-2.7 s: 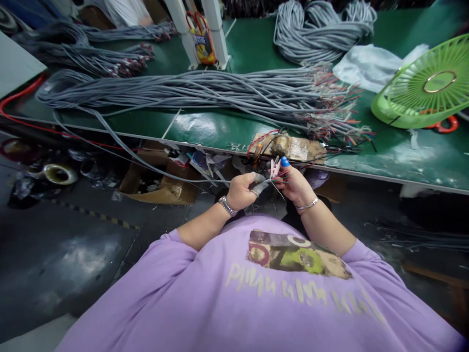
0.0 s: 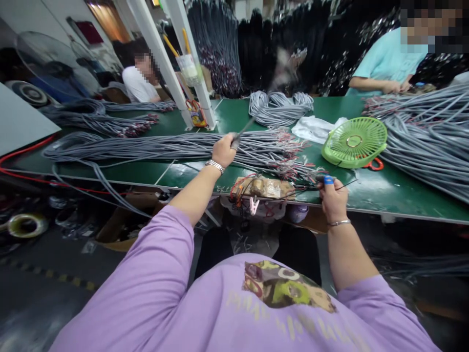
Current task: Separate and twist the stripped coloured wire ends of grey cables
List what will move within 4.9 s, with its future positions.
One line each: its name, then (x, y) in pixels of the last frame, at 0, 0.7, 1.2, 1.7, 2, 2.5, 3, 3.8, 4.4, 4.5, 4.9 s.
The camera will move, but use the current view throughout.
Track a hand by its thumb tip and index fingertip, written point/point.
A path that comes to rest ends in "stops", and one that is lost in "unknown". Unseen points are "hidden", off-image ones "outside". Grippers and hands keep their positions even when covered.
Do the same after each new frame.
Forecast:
grey cable with stripped coloured ends: (233, 141) (197, 242) (203, 243) (202, 236) (202, 239) (202, 242) (198, 238) (200, 233) (202, 236) stops
thin black sleeve tube: (343, 185) (346, 196) (263, 226) (262, 225) (258, 230) hidden hidden (264, 218) (261, 224) hidden hidden
left hand: (239, 141)/(239, 139) (246, 239)/(246, 249) (250, 241)/(242, 249) (239, 233)/(240, 227) (243, 234)/(240, 238) (247, 243)/(247, 245) (242, 247)/(242, 247) (238, 252)/(239, 251) (240, 231)/(236, 230) (239, 232)/(237, 232) (239, 228)/(236, 228)
right hand: (326, 176)/(320, 180) (322, 186)/(318, 187) (248, 240)/(248, 221) (243, 232)/(248, 236) (242, 242)/(247, 243) (260, 237)/(254, 231) (251, 247)/(251, 246) (251, 228)/(256, 228) (247, 235)/(246, 220) (246, 230)/(246, 221) (241, 237)/(242, 239)

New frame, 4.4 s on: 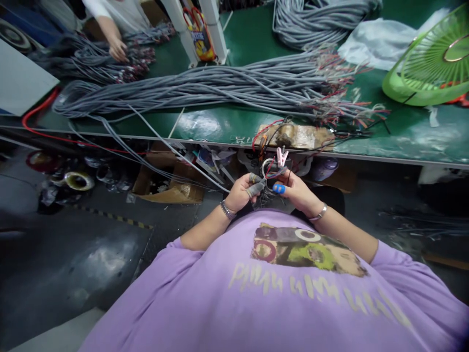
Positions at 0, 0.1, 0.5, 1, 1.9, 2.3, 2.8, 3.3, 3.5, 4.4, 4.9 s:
left hand: (265, 184)/(259, 185) (264, 185)/(260, 187) (263, 181)/(258, 183) (246, 177)/(249, 179) (266, 189)/(268, 183) (266, 191)/(271, 185) (263, 189)/(261, 186) (257, 188)/(258, 187) (257, 189)/(257, 191) stops
right hand: (273, 188)/(270, 174) (272, 184)/(270, 176) (266, 191)/(266, 193) (271, 193)/(269, 198) (285, 179)/(298, 187) (285, 180)/(297, 187) (291, 175)/(296, 184) (297, 182)/(296, 182) (288, 190)/(294, 191) (282, 189)/(292, 194) (278, 194)/(283, 195)

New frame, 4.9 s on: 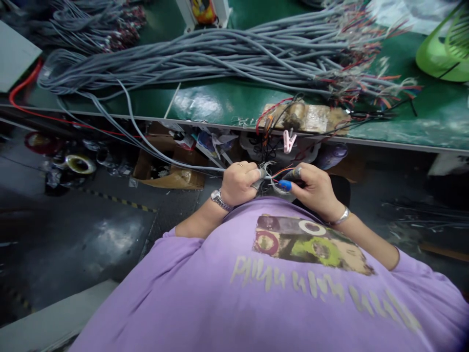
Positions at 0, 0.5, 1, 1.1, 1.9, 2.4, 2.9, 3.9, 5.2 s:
grey cable with stripped coloured ends: (218, 170) (223, 171) (223, 171) (224, 171) (208, 167) (217, 174) (221, 176) (218, 175) (212, 167)
left hand: (257, 178)/(259, 181) (259, 177)/(263, 179) (262, 179)/(264, 180) (266, 183)/(268, 180) (252, 164)/(248, 162) (256, 185)/(255, 189) (262, 190)/(258, 193) (249, 179)/(256, 172) (236, 151)/(239, 163)
right hand: (281, 183)/(286, 184) (286, 184)/(290, 184) (287, 184)/(290, 184) (286, 183)/(286, 182) (328, 164)/(315, 169) (266, 165)/(268, 160) (255, 175)/(262, 167) (262, 163)/(266, 156) (264, 179)/(265, 184)

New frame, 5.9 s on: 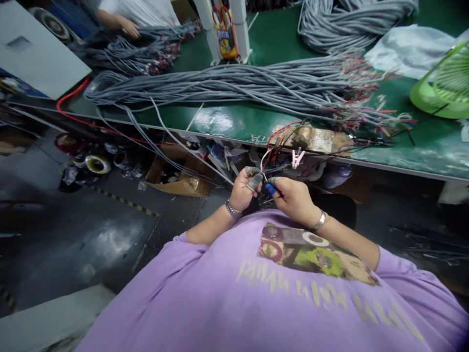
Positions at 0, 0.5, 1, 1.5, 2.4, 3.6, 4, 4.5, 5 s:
grey cable with stripped coloured ends: (229, 182) (228, 177) (220, 165) (227, 176) (228, 176) (229, 179) (223, 174) (231, 176) (234, 167)
left hand: (262, 174)/(259, 175) (260, 172)/(254, 176) (237, 166)/(237, 180) (254, 174)/(251, 178) (253, 182)/(253, 183) (255, 181)/(249, 190) (241, 173)/(239, 185) (257, 189)/(258, 193) (278, 190)/(273, 193)
right hand: (270, 189)/(272, 195) (258, 197)/(258, 197) (265, 190)/(263, 191) (260, 186)/(267, 181) (255, 193)/(267, 186) (264, 180)/(267, 174) (259, 198)/(252, 185) (264, 191)/(263, 193) (318, 164)/(317, 178)

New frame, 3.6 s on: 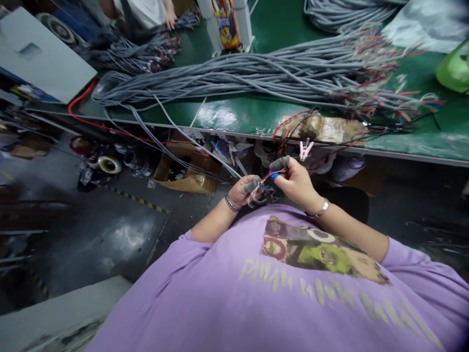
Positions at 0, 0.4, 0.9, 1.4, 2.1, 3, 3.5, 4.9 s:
grey cable with stripped coloured ends: (234, 174) (228, 170) (236, 171) (239, 161) (246, 160) (250, 163) (246, 173) (236, 160)
left hand: (260, 176)/(255, 185) (246, 168)/(245, 180) (263, 184)/(264, 188) (285, 184)/(279, 187) (294, 160)/(287, 165) (300, 167)/(288, 174) (284, 187)/(279, 192) (284, 172)/(282, 171)
right hand: (270, 174)/(274, 168) (265, 192)/(258, 179) (271, 185)/(270, 188) (328, 156)/(327, 171) (317, 134)/(302, 156) (320, 131)/(304, 155) (318, 144)/(307, 164) (327, 156)/(323, 165)

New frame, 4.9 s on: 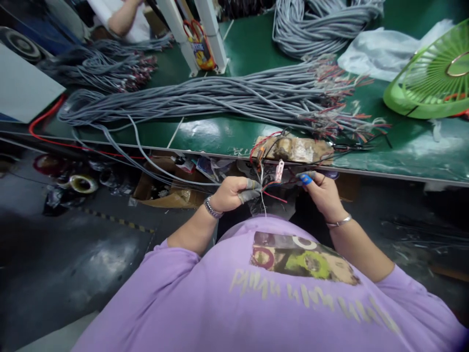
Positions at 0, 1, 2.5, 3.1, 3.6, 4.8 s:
grey cable with stripped coloured ends: (214, 185) (227, 183) (221, 190) (227, 191) (226, 193) (162, 172)
left hand: (260, 196)/(260, 193) (275, 189)/(272, 191) (264, 199)/(263, 196) (272, 200)/(271, 198) (268, 207)/(269, 205) (266, 128)/(265, 123)
right hand: (301, 175)/(299, 182) (283, 156)/(284, 175) (288, 154)/(278, 173) (282, 156)/(278, 172) (289, 154)/(278, 173) (281, 182)/(283, 188)

